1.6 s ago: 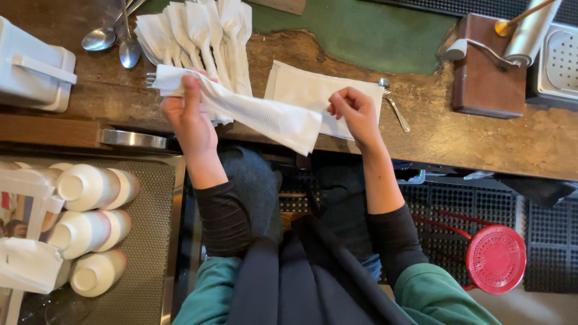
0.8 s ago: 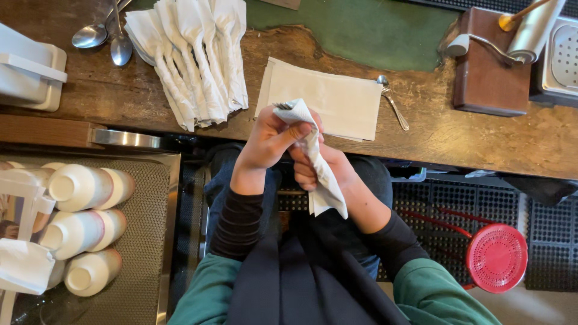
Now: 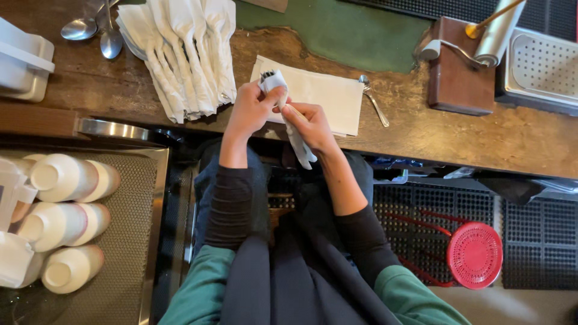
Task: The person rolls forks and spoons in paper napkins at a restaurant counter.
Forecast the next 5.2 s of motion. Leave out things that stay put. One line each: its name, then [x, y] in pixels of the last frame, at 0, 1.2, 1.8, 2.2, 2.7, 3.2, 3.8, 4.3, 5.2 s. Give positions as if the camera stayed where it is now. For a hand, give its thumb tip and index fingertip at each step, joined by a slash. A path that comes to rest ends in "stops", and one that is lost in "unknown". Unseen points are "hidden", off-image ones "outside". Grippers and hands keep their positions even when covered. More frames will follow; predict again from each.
napkin-wrapped fork and spoon: [287, 116] [249, 125] [242, 115] [229, 99] [237, 101] [242, 110] [231, 110] [234, 105] [242, 114]
left hand: [285, 90]/[287, 95] [207, 120]/[253, 100] [216, 105]/[243, 87] [212, 79]/[222, 68] [213, 76]/[224, 66] [216, 88]/[229, 72] [205, 98]/[231, 70] [207, 92]/[216, 66] [225, 85]/[235, 71]
right hand: [284, 110]/[277, 113] [256, 126]/[249, 119] [246, 111]/[245, 117] [234, 113]/[232, 116] [244, 100]/[230, 89] [244, 120]/[241, 117] [238, 106]/[230, 96] [232, 113]/[241, 110] [240, 113]/[234, 114]

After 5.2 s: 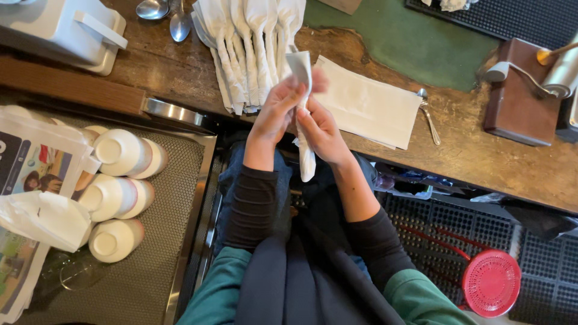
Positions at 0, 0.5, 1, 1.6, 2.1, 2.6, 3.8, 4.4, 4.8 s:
napkin-wrapped fork and spoon: [303, 113] [295, 108] [296, 105] [284, 85] [299, 92] [292, 93] [291, 88] [287, 93] [267, 93]
left hand: [296, 83]/[303, 69] [291, 81]/[299, 82] [298, 83]/[301, 86] [288, 73]/[287, 79] [287, 78]/[286, 61] [290, 88]/[297, 85] [288, 81]/[292, 79] [277, 76]/[282, 62] [254, 77]/[270, 50]
right hand: [301, 111]/[292, 111] [299, 115]/[291, 118] [293, 122]/[290, 116] [292, 111]/[306, 105] [301, 107]/[306, 106] [304, 110]/[296, 113] [290, 113]/[297, 113] [285, 119]/[295, 116] [278, 121]/[282, 119]

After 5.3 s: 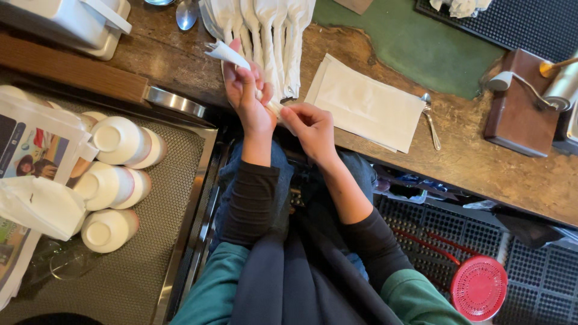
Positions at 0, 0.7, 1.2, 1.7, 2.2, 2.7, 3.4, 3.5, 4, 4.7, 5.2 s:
napkin-wrapped fork and spoon: [251, 79] [248, 85] [244, 85] [226, 83] [265, 52] [252, 50] [256, 38] [265, 41] [322, 81] [323, 85] [338, 84]
left hand: [240, 67]/[235, 42] [241, 74]/[233, 41] [227, 78]/[230, 36] [186, 72]/[210, 28] [267, 62]/[265, 55] [262, 68]/[252, 55] [256, 62]/[253, 57] [264, 66]/[261, 59] [321, 95]/[321, 92] [319, 94]/[319, 97] [325, 100]/[327, 95]
right hand: [285, 111]/[283, 113] [285, 114]/[282, 116] [282, 121]/[277, 118] [271, 128]/[264, 128] [290, 105]/[294, 94] [268, 110]/[268, 94] [263, 116]/[268, 99] [278, 107]/[281, 93] [345, 83]/[328, 85] [347, 90]/[332, 95] [364, 91]/[350, 92]

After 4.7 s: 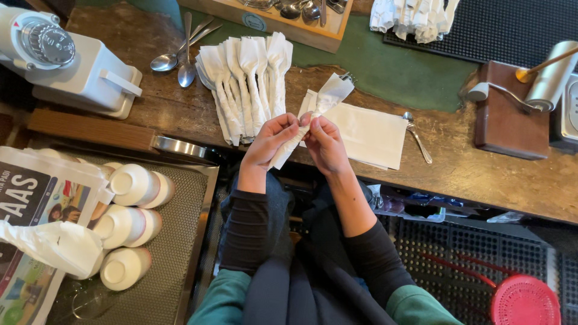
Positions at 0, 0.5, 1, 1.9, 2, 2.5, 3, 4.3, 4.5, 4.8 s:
napkin-wrapped fork and spoon: [310, 122] [322, 118] [324, 116] [317, 101] [311, 92] [242, 86] [237, 86] stops
left hand: [296, 126]/[297, 129] [301, 130]/[303, 126] [296, 143]/[302, 131] [295, 137]/[294, 128] [293, 133]/[293, 125] [251, 132]/[250, 123] [245, 144]/[238, 138] [381, 130]/[378, 128] [377, 135]/[378, 128] [374, 136]/[373, 135]
right hand: [317, 120]/[306, 125] [331, 118]/[320, 120] [332, 114]/[320, 116] [299, 121]/[294, 116] [290, 123]/[286, 118] [240, 112]/[244, 115] [234, 110]/[249, 115] outside outside outside

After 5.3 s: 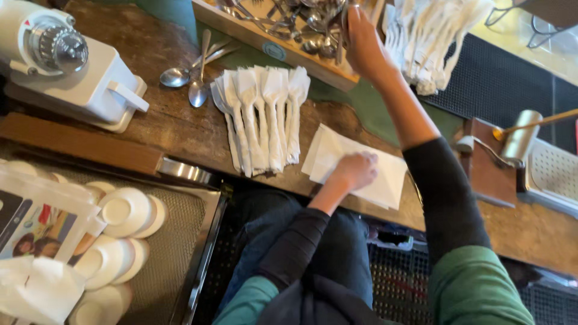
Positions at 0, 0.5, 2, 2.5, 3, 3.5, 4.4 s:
metal fork and spoon pair: [343, 32] [353, 147] [357, 152] [355, 154] [361, 162] [361, 169] [363, 172]
left hand: [374, 170]/[371, 163] [353, 176]/[348, 170] [337, 195]/[343, 160] [337, 195]/[343, 168] [329, 189]/[340, 166] [328, 190]/[336, 164] [332, 184]/[333, 168]
right hand: [356, 36]/[351, 18] [355, 154]/[357, 149] [363, 157]/[362, 154] [357, 164]/[359, 158] [365, 170]/[365, 166] [367, 176]/[367, 171] [384, 162]/[385, 159]

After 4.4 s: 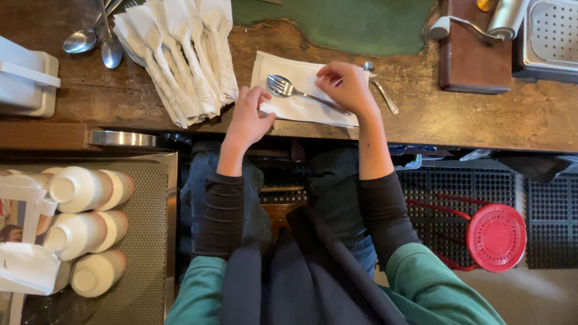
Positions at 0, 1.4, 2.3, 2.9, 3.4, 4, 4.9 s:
metal fork and spoon pair: [303, 94] [294, 96] [280, 90] [290, 98] [288, 99] hidden hidden
white paper napkin: [309, 90] [316, 98] [309, 101] [308, 102] [308, 104] [310, 96] [314, 98]
left hand: [273, 115]/[268, 98] [279, 96]/[276, 94] [274, 92]/[270, 89] [276, 98]/[257, 96] [277, 96]/[252, 80] [275, 76]/[265, 57] [280, 86]/[265, 63]
right hand: [322, 77]/[324, 74] [303, 102]/[305, 97] [294, 92]/[296, 88] [297, 92]/[301, 88] [294, 97]/[310, 80] [293, 94]/[286, 68] [292, 99]/[287, 96]

